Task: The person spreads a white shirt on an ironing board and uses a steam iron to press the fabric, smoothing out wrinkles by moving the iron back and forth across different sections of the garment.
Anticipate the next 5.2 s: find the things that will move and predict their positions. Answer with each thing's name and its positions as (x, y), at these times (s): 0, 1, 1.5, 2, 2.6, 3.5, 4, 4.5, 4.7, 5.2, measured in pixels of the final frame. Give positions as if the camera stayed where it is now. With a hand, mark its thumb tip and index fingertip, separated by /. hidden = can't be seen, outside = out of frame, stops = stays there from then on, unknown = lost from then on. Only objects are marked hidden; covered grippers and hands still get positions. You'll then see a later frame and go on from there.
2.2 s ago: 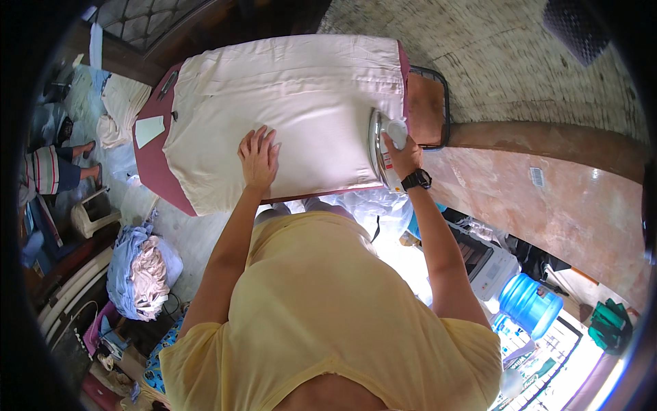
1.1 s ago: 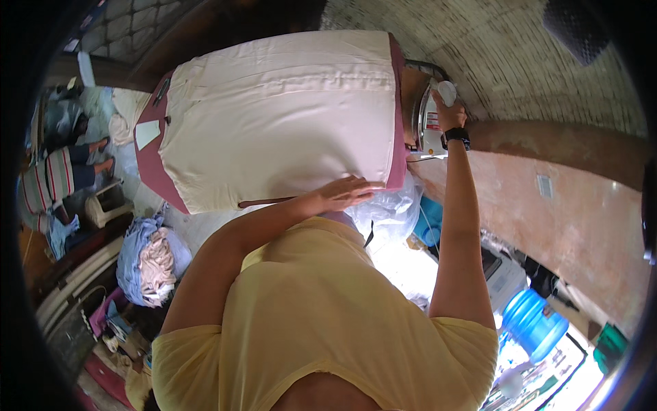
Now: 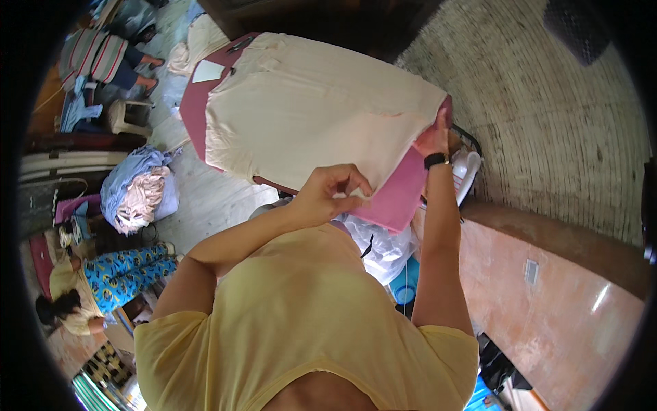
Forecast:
white shirt: (318, 118) (262, 107) (191, 82) (72, 147) (314, 135) (326, 135) (322, 136) (321, 139) (325, 143) (323, 133)
left hand: (365, 206)/(364, 197) (78, 181)/(75, 178) (37, 176)/(38, 167) unknown
right hand: (445, 110)/(415, 116) (470, 66)/(463, 61) unknown

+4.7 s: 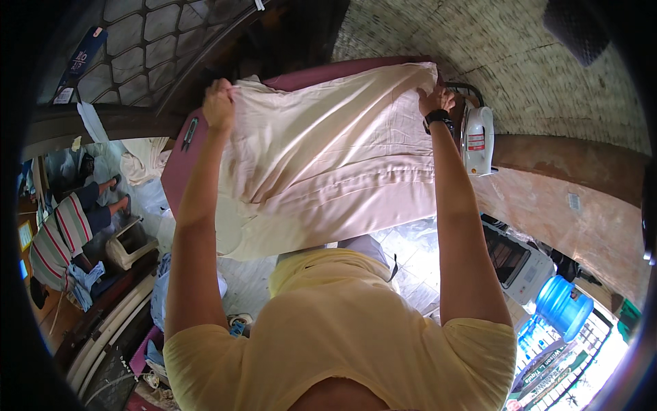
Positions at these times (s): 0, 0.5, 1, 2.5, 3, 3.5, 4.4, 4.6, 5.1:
white shirt: (328, 159) (325, 154) (318, 161) (300, 167) (315, 161) (335, 156) (364, 165) (363, 166) (367, 164)
left hand: (232, 88)/(227, 86) (202, 199)/(188, 198) (223, 238)/(203, 245) (199, 199)/(195, 197) (199, 166)/(192, 165) (254, 93)/(253, 88) (401, 74)/(410, 74) (403, 76)/(409, 76) (408, 75)/(413, 73)
right hand: (420, 88)/(434, 88) (444, 208)/(448, 207) (426, 217)/(425, 213) (412, 161)/(421, 145) (418, 169)/(430, 153) (418, 77)/(426, 68) (430, 177)/(441, 175) (433, 181)/(442, 180) (479, 122)/(480, 125)

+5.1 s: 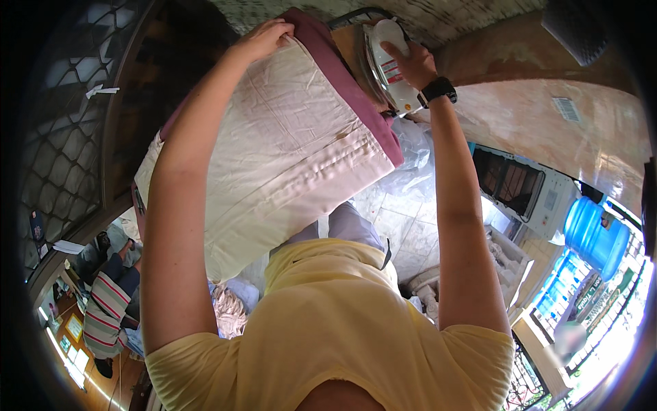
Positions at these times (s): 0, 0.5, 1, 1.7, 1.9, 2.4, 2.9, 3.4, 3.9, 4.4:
white steam iron: (392, 68) (340, 133) (310, 72) (307, 79) (286, 78) (282, 57) (223, 93) (181, 131) (268, 63) (204, 129)
white shirt: (282, 154) (272, 160) (272, 156) (262, 159) (257, 164) (256, 164) (250, 168) (242, 172) stops
left hand: (285, 40)/(289, 35) (288, 36)/(287, 30) (288, 27)/(287, 23) (245, 62)/(246, 51) (226, 82)/(222, 76) (205, 109)/(196, 107) (175, 130)/(167, 134) (178, 161)/(169, 160) (197, 163)/(180, 156) (185, 174)/(174, 172)
right hand: (383, 46)/(396, 48) (325, 138)/(351, 135) (293, 56)/(322, 64) (293, 82)/(320, 66) (279, 87)/(293, 57) (269, 61)/(279, 41) (219, 100)/(221, 78) (165, 139)/(182, 111) (255, 48)/(273, 44) (187, 144)/(204, 115)

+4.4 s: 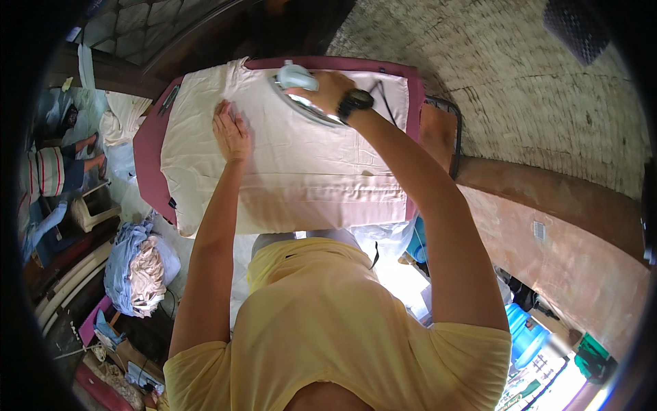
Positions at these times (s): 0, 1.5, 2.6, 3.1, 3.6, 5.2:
white steam iron: (307, 95) (409, 123) (343, 113) (248, 115) (193, 122) (201, 154)
white shirt: (287, 149) (310, 152) (275, 153) (264, 164) (247, 170) (248, 182)
left hand: (240, 113)/(231, 102) (390, 74)/(393, 71) (167, 142)/(157, 139) (183, 119)/(177, 111) (171, 154)/(167, 156) (170, 160)/(166, 164)
right hand: (289, 93)/(308, 83) (408, 105)/(420, 113) (342, 89)/(346, 94) (232, 113)/(248, 94) (175, 133)/(191, 105) (195, 170)/(197, 142)

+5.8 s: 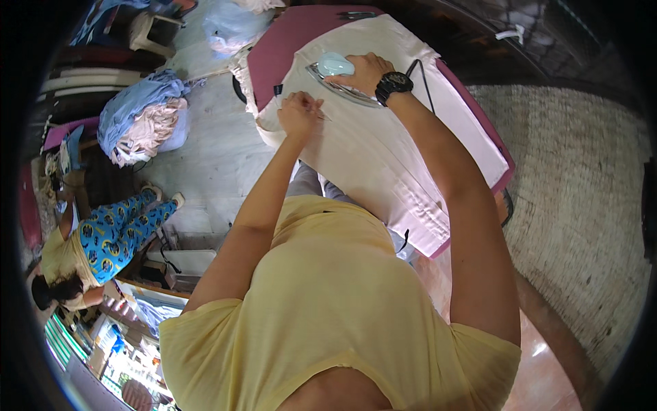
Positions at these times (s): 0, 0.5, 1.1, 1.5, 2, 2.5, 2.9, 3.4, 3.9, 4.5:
white steam iron: (344, 78) (495, 220) (433, 152) (374, 102) (426, 168) (417, 159) (436, 175) (427, 170) (437, 177) (464, 206)
white shirt: (375, 139) (392, 135) (386, 131) (379, 140) (393, 130) (393, 130) (394, 142) (436, 159) (416, 173) (393, 139)
left hand: (321, 102)/(309, 105) (316, 59)/(286, 45) (305, 51)/(293, 42) (322, 96)/(308, 83) (306, 97)/(315, 85) (432, 79)/(442, 75) (488, 149)/(496, 148) (500, 169)/(504, 165) (478, 204)/(482, 207) (490, 144)/(498, 137)
right hand: (333, 79)/(355, 63) (497, 207)/(504, 207) (422, 153)/(437, 141) (376, 86)/(376, 99) (427, 163)/(425, 166) (397, 156)/(405, 146) (426, 162)/(421, 172) (417, 154)/(411, 165) (431, 160)/(423, 165) (466, 197)/(461, 201)

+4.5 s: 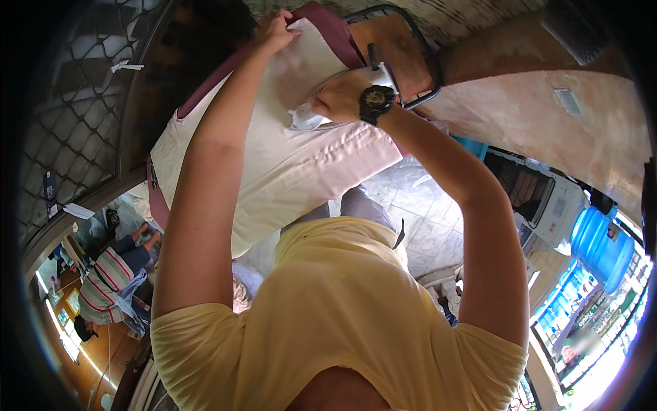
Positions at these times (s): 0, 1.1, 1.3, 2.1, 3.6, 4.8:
white steam iron: (337, 102) (342, 73) (322, 45) (244, 88) (196, 192) (326, 98)
white shirt: (277, 139) (297, 136) (284, 142) (284, 142) (289, 145) (286, 131)
left hand: (295, 28)/(288, 17) (308, 18)/(304, 15) (275, 22)/(273, 15) (177, 150)/(170, 146) (191, 205)/(188, 209) (190, 197)/(179, 198)
right hand: (317, 103)/(331, 103) (323, 65)/(347, 50) (301, 30)/(331, 20) (235, 99)/(237, 73) (192, 207)/(190, 182) (322, 112)/(322, 82)

